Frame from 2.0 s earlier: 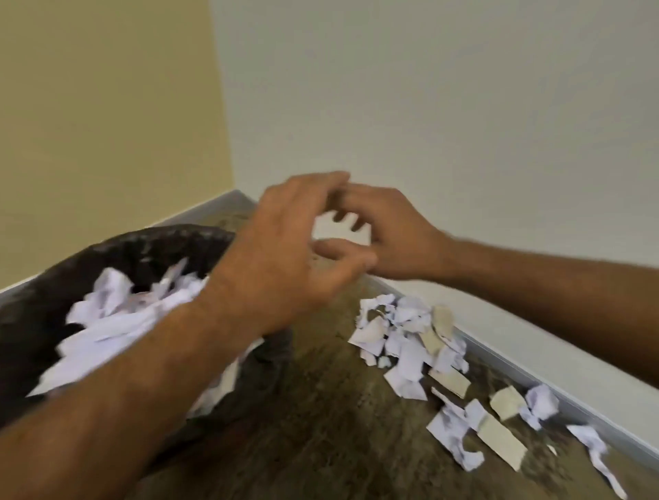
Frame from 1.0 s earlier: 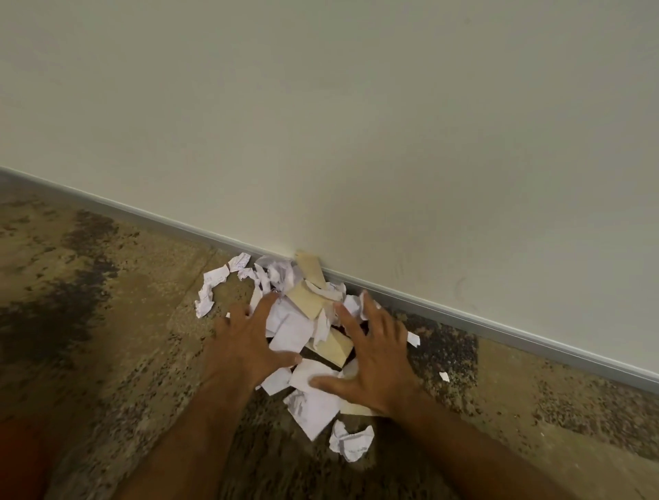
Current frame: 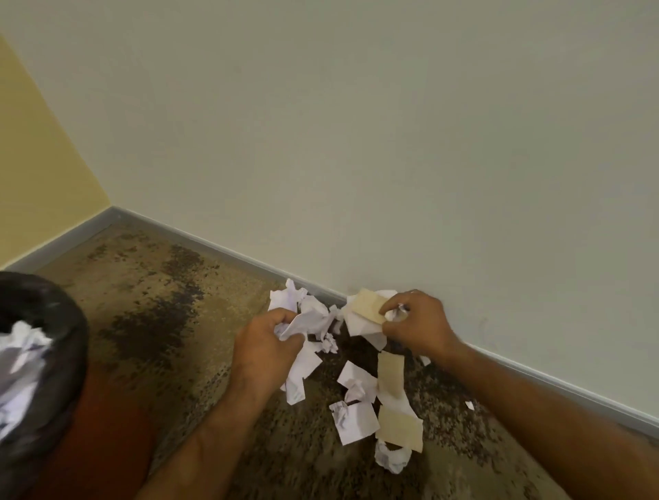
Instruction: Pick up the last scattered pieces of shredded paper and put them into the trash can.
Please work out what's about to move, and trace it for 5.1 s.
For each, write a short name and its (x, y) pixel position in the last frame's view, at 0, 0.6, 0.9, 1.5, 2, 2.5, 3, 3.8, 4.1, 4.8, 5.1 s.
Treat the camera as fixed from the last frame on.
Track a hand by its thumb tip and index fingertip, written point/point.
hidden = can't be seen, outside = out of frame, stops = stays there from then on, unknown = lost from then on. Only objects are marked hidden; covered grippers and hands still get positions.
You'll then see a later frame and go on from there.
handful of white paper scraps: (301, 325) outside outside hidden hidden hidden hidden hidden hidden hidden hidden
handful of white and cream paper scraps: (371, 311) (5, 99) outside hidden hidden hidden hidden hidden hidden hidden hidden
handful of white paper scraps: (355, 404) (355, 404) (355, 404) (355, 404) (355, 404) (355, 384) (358, 386) (356, 394) (355, 389) (358, 398) (336, 424)
handful of white and cream paper scraps: (396, 412) (396, 412) (396, 412) (396, 412) (396, 412) (385, 379) (385, 372) (483, 447) (476, 438) (386, 387) (381, 378)
left hand: (300, 330)/(302, 320) outside outside (34, 307)/(40, 239) (359, 444)/(327, 343) (378, 405)/(350, 349) (356, 377)/(362, 356) (372, 408)/(364, 365) (373, 400)/(360, 365) (368, 402)/(359, 394) (348, 435)/(341, 418)
right hand: (384, 326)/(380, 309) (52, 155)/(30, 103) outside (84, 285)/(118, 209) (386, 498)/(379, 399) (374, 403)/(372, 379) (374, 378)/(381, 342) (463, 415)/(472, 393) (465, 402)/(467, 413) (366, 377)/(366, 371) (364, 362)/(367, 362)

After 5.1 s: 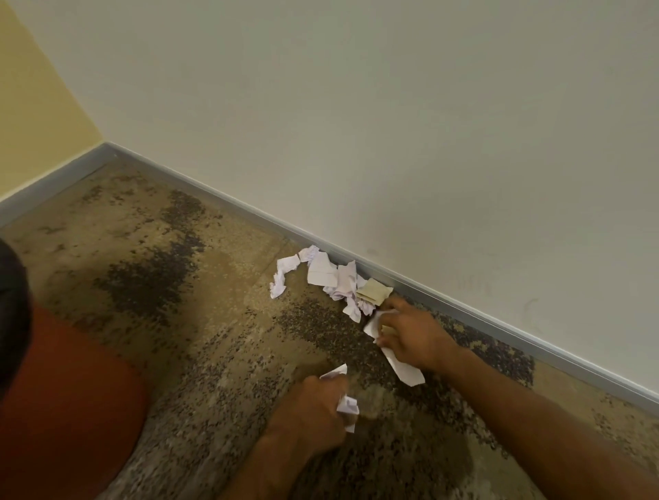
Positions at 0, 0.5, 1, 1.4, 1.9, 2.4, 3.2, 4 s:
handful of white paper scraps: (343, 400) (286, 335) outside hidden hidden hidden hidden hidden
handful of white and cream paper scraps: (396, 353) (385, 312) hidden outside hidden hidden hidden hidden
small bunch of white paper scraps: (301, 266) (301, 266) (301, 266) (301, 266) (301, 266) (301, 266) (316, 265) (315, 272)
small bunch of white and cream paper scraps: (358, 291) (358, 291) (358, 291) (358, 291) (358, 291) (358, 291) (339, 288) (363, 298)
left hand: (355, 415)/(349, 395) (317, 339)/(277, 332) outside outside outside (312, 310)/(279, 256) (333, 279)/(312, 251) (307, 283)/(304, 270)
right hand: (379, 333)/(382, 334) (366, 281)/(375, 281) unknown

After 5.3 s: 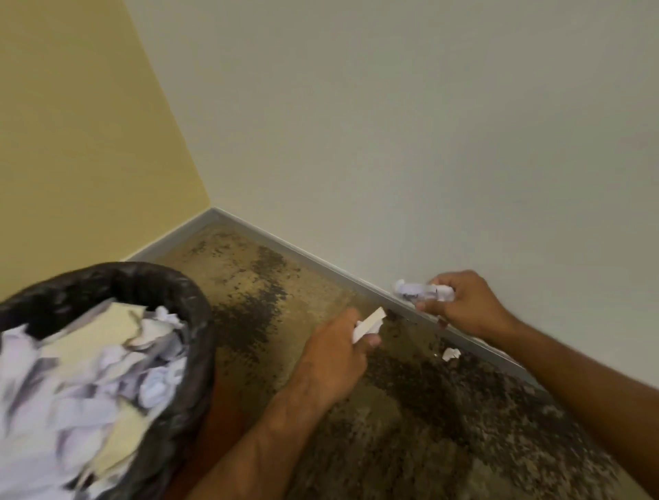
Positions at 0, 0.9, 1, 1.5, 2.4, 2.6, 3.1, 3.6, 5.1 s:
small white paper scrap: (451, 354) (451, 354) (451, 354) (451, 354) (446, 361) (425, 341) (252, 148) hidden hidden
left hand: (381, 327)/(371, 324) (17, 397)/(29, 353) (13, 390)/(36, 330) (400, 310)/(377, 261) (404, 386)/(375, 343) (399, 380)/(364, 332) (291, 245)/(262, 185) outside unknown
right hand: (417, 303)/(423, 301) (88, 402)/(49, 343) (104, 389)/(55, 320) (423, 310)/(415, 296) (455, 363)/(441, 360) (430, 336)/(421, 337) (277, 151)/(267, 148) (53, 346)/(36, 328) unknown

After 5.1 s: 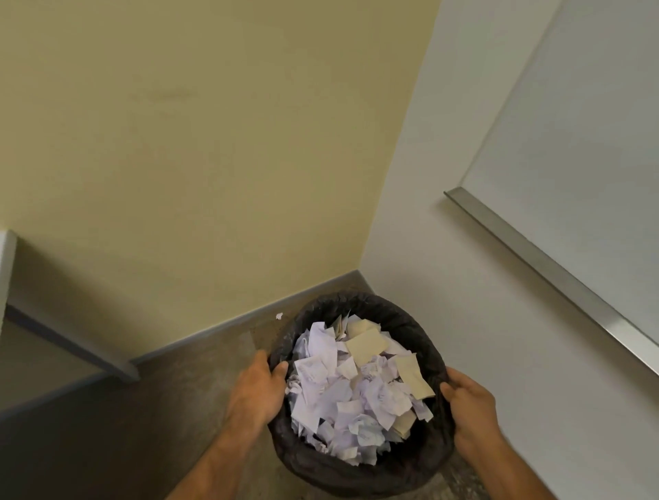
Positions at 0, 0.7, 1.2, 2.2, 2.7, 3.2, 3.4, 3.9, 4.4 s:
small white paper scrap: (279, 315) (279, 315) (279, 315) (279, 315) (279, 315) (279, 323) (289, 316) (331, 258) hidden
small white paper scrap: hidden (294, 385) (294, 385) (294, 385) (291, 386) (302, 353) (307, 341) (347, 261) hidden
left hand: (284, 357)/(277, 364) (323, 283)/(316, 285) (325, 274)/(319, 277) (295, 295)/(291, 298) (281, 335)/(282, 316) (275, 324)/(276, 324) (288, 317)/(290, 315) (331, 262)/(330, 258) (348, 283)/(342, 270)
right hand: (442, 393)/(433, 372) (414, 296)/(414, 294) (390, 270)/(392, 287) (329, 303)/(329, 301) (293, 393)/(283, 387) (301, 381)/(295, 380) (312, 349)/(305, 342) (349, 266)/(349, 262) (364, 280)/(366, 269)

